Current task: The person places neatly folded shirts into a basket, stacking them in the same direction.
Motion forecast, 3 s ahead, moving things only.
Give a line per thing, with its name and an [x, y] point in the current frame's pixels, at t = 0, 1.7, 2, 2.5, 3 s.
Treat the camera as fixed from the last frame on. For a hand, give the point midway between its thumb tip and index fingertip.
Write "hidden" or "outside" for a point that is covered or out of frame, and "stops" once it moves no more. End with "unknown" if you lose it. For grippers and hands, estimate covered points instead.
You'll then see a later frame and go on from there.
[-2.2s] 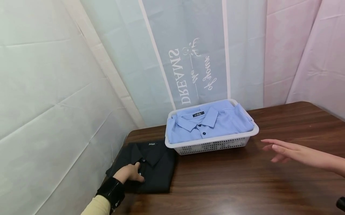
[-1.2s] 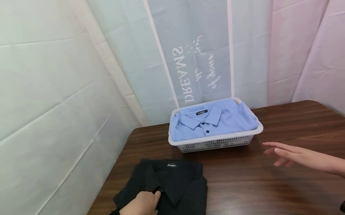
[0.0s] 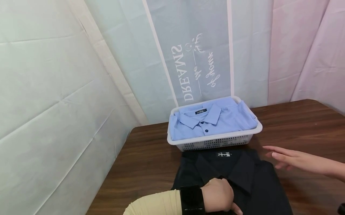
right hand: [275, 152] [270, 179] [262, 174] [258, 168] unknown

